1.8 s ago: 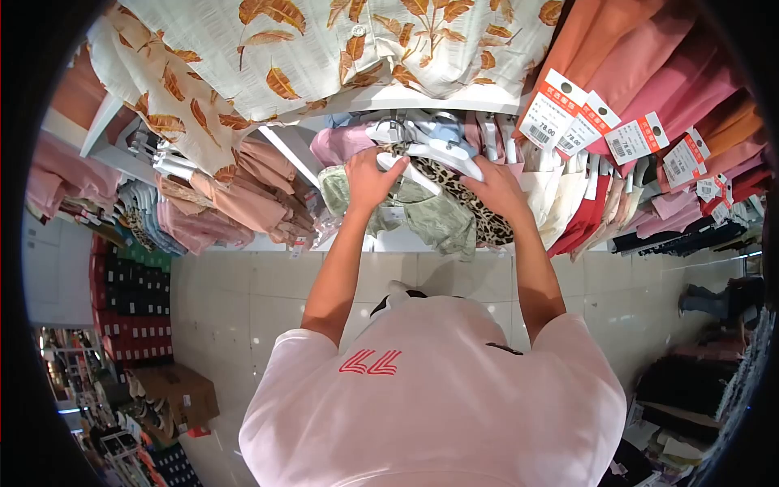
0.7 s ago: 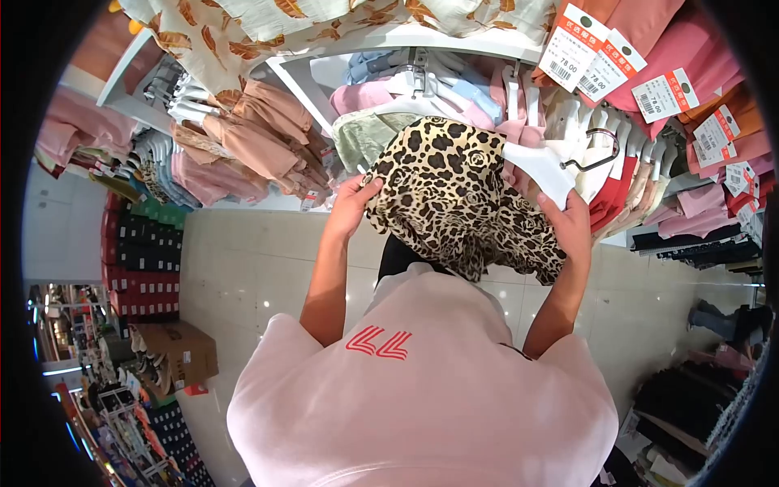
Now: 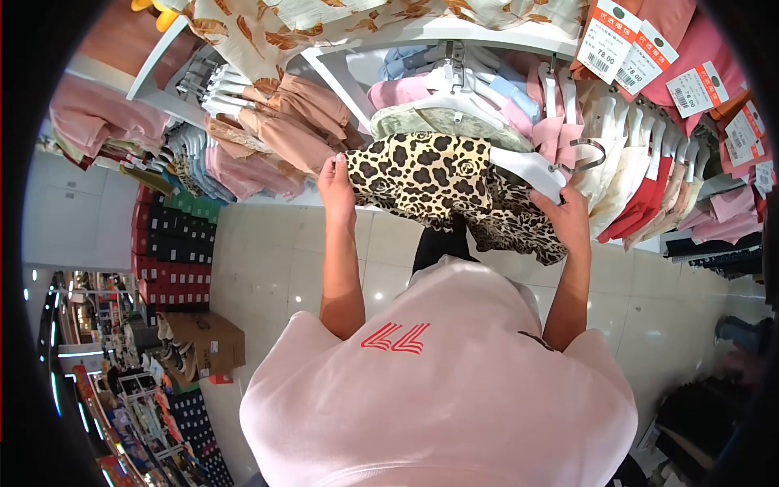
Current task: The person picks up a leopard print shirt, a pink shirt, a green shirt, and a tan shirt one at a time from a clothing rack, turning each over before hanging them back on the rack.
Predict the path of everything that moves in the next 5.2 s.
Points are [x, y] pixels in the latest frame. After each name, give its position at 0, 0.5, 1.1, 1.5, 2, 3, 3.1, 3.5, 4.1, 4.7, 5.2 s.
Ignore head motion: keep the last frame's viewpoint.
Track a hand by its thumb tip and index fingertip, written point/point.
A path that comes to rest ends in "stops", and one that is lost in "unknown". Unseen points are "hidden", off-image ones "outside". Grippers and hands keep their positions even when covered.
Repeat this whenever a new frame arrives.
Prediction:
leopard print shirt on white hanger: [444, 189] [436, 190] [472, 183] [557, 232] [540, 204] [545, 207] [547, 206] [484, 241] [457, 195] [397, 241] [328, 267]
left hand: [340, 154]/[353, 156] [321, 169]/[338, 171] [404, 221]/[373, 136] [444, 192]/[422, 128] [406, 176]/[414, 166] [385, 164]/[388, 130] [390, 164]/[388, 129] [409, 157]/[432, 157] [375, 200]/[375, 185] [330, 273]/[327, 247] [282, 287]/[277, 269]
right hand: [534, 194]/[541, 183] [528, 188]/[537, 172] [564, 141]/[581, 137] [566, 128]/[535, 115] [613, 114]/[601, 101] [638, 151]/[627, 138] [642, 164]/[634, 142] [516, 138]/[532, 122] [526, 173]/[543, 130] [473, 208]/[479, 183] [370, 221]/[377, 199]

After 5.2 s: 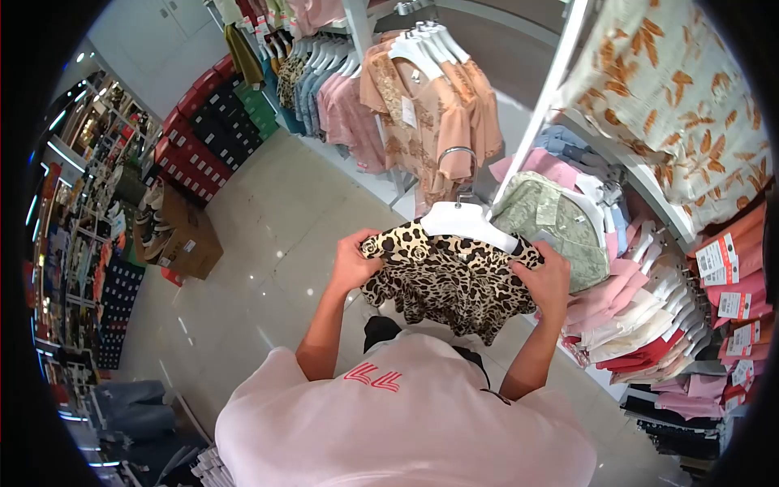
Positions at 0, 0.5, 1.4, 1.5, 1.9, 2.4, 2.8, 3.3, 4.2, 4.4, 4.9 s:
leopard print shirt on white hanger: [448, 275] [285, 217] [243, 145] [242, 129] [242, 94] [256, 71] [262, 72] [268, 66] [269, 69] [269, 69] hidden
left hand: [378, 261]/[382, 241] [249, 224]/[251, 209] [219, 149]/[218, 142] [221, 131]/[220, 126] [236, 97]/[237, 90] [269, 61]/[280, 55] [272, 59]/[281, 62] [264, 55]/[276, 57] [275, 94]/[275, 96] [279, 111]/[279, 113] [295, 125]/[299, 129]
right hand: [516, 264]/[530, 250] [327, 194]/[337, 178] [273, 129]/[281, 121] [267, 115]/[275, 108] [246, 85]/[254, 77] [246, 63]/[254, 62] [266, 52]/[270, 56] [285, 41]/[288, 47] [266, 68]/[276, 64] [270, 84]/[280, 82] [285, 137]/[291, 138]

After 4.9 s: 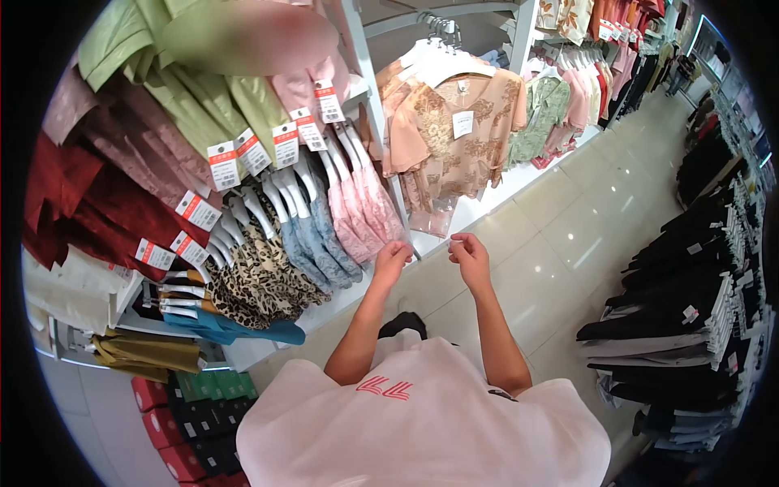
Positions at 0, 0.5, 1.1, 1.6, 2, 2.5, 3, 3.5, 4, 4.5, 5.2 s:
tan floral shirt on white hanger: [453, 136] [460, 128] [461, 133] [464, 136] [468, 131] [484, 135] [533, 136] [551, 112] [552, 116] [547, 159] [513, 118]
left hand: [408, 247]/[410, 249] [418, 136]/[400, 128] [419, 145]/[415, 145] [439, 169]/[432, 169] [430, 175]/[422, 177] [436, 159]/[432, 149] [577, 177]/[573, 146] [532, 125]/[508, 116] [485, 115]/[479, 110] [521, 95]/[509, 105] [497, 95]/[485, 83]
right hand: [451, 243]/[451, 239] [524, 162]/[522, 161] [512, 97]/[506, 92] [513, 100]/[508, 102] [508, 77]/[501, 70] [508, 73]/[499, 67] [505, 46]/[505, 41] [545, 44]/[546, 47] [551, 49]/[551, 49] [524, 72]/[522, 64] [546, 79]/[528, 69]

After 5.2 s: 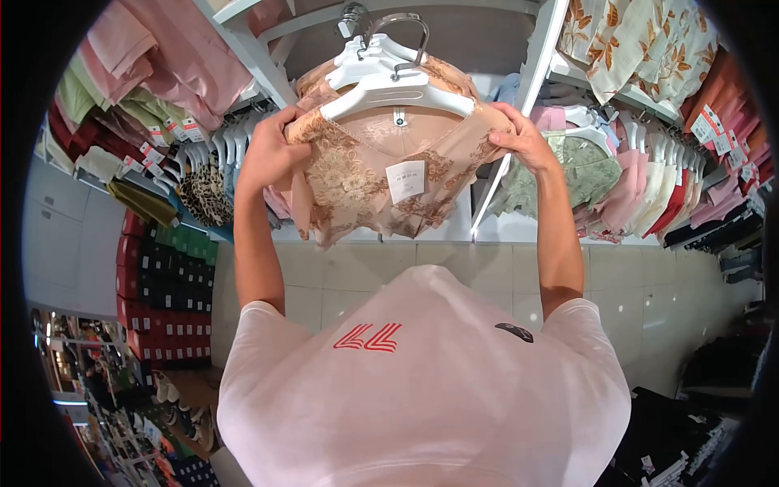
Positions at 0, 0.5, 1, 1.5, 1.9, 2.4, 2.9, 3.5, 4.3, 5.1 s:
tan floral shirt on white hanger: [396, 170] [396, 147] [399, 139] [399, 156] [393, 153] [508, 180] [507, 176] [401, 153] [379, 161] [379, 161]
light green shirt on white hanger: [572, 173] [572, 173] [572, 173] [572, 173] [572, 173] [572, 173] [572, 173] [572, 173] [572, 173] [636, 169]
left hand: [307, 145]/[307, 124] [306, 111]/[309, 97] [309, 94]/[313, 79] [310, 112]/[315, 98] [337, 144]/[351, 119] [423, 166]/[437, 151] [419, 167]/[433, 174] [317, 131]/[315, 114] [350, 191]/[344, 193] [562, 155]/[560, 141]
right hand: [489, 134]/[483, 109] [476, 163]/[469, 163] [471, 198]/[456, 195] [492, 171]/[497, 166] [454, 70]/[463, 60] [458, 57]/[466, 55] [448, 80]/[450, 71] [400, 80]/[412, 59] [446, 137]/[459, 108] [549, 284]/[552, 280]

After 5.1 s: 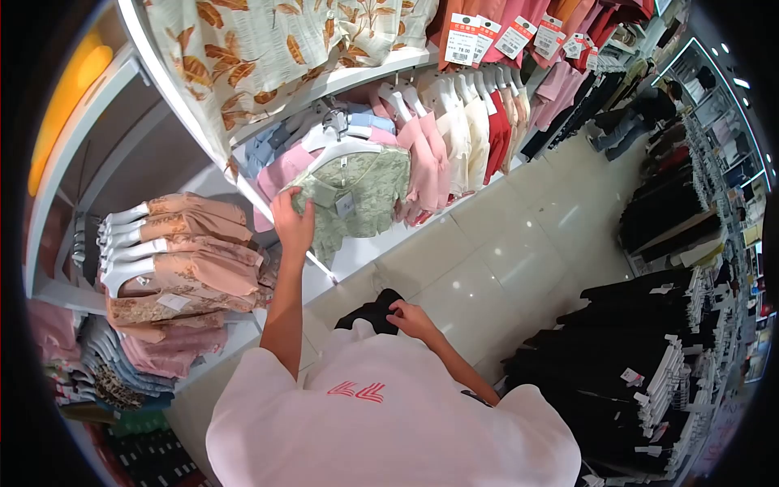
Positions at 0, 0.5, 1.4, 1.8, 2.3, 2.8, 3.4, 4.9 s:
light green shirt on white hanger: [353, 195] [353, 151] [473, 135] [545, 165] [569, 159] [569, 155] [635, 142] [601, 143]
left hand: [308, 203]/[299, 191] [320, 171]/[314, 162] [387, 193]/[367, 177] [451, 218]/[421, 200] [468, 214]/[454, 195] [457, 190]/[452, 183] [510, 144]/[487, 116] [465, 139]/[466, 136]
right hand: [388, 318]/[393, 308] [407, 232]/[409, 224] [465, 160]/[457, 151] [519, 168]/[508, 153] [532, 147]/[526, 141] [522, 124]/[518, 117] [547, 106]/[538, 110] [547, 105]/[540, 106]

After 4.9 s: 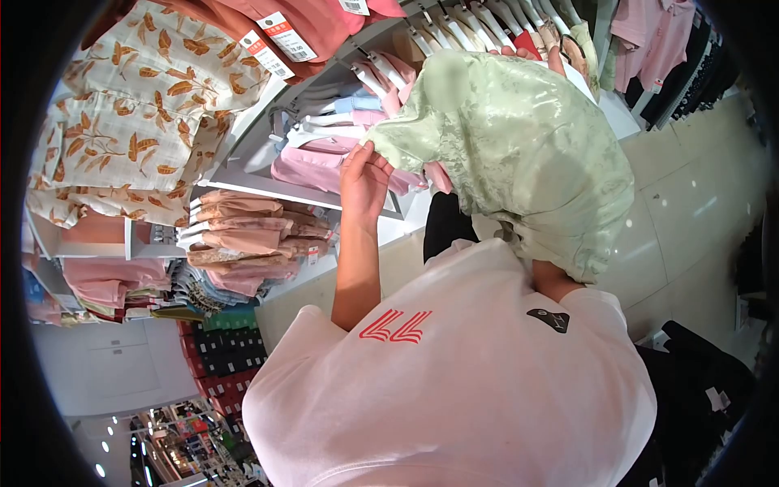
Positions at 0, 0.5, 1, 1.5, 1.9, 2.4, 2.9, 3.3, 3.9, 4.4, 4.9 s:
light green shirt on white hanger: [517, 158] [511, 153] [511, 154] [459, 179] [469, 144] [462, 158] [388, 140] [440, 156] [555, 187] [645, 132] [658, 53]
left hand: [364, 144]/[379, 134] [358, 140]/[365, 142] [354, 145]/[351, 135] [337, 163]/[395, 154] [389, 181]/[395, 174] [360, 147]/[343, 135] [313, 143]/[316, 140] [349, 160]/[351, 157] [522, 166]/[510, 165] [615, 94]/[604, 91] [639, 51]/[626, 51]
right hand: [555, 50]/[524, 54] [551, 53]/[523, 58] [535, 43]/[503, 50] [482, 77]/[497, 68] [517, 80]/[541, 76] [464, 94]/[480, 77] [486, 119]/[480, 110] [557, 100]/[543, 111] [621, 175]/[630, 152] [666, 109]/[672, 95] [658, 32]/[658, 28]

